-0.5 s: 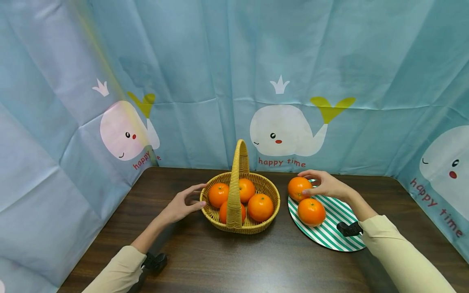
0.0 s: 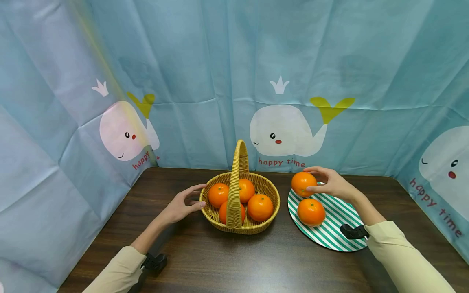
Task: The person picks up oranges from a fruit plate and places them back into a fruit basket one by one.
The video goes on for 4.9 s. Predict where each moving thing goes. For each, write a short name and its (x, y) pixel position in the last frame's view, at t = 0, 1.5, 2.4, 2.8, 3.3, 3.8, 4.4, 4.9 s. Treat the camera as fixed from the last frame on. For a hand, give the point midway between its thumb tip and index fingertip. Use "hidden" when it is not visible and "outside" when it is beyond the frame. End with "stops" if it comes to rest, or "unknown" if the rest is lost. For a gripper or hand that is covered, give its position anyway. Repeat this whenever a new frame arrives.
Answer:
orange: (303, 184) (290, 177) (277, 179) (272, 180) (265, 179) (262, 183) stops
right hand: (302, 181) (289, 174) (276, 177) (270, 177) (263, 177) (264, 176) (289, 175) (303, 184)

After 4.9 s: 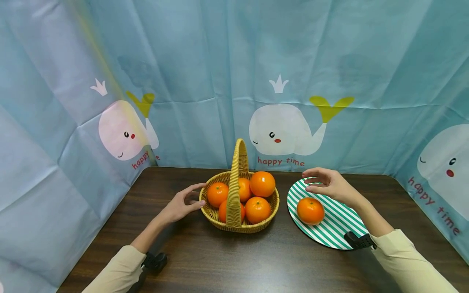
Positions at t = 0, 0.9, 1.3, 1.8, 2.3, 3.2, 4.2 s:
orange: (310, 211) (310, 210) (310, 208) (301, 196) (288, 193) (259, 198) (247, 205)
right hand: (303, 183) (306, 206) (306, 205) (299, 194) (286, 191) (256, 196) (261, 196)

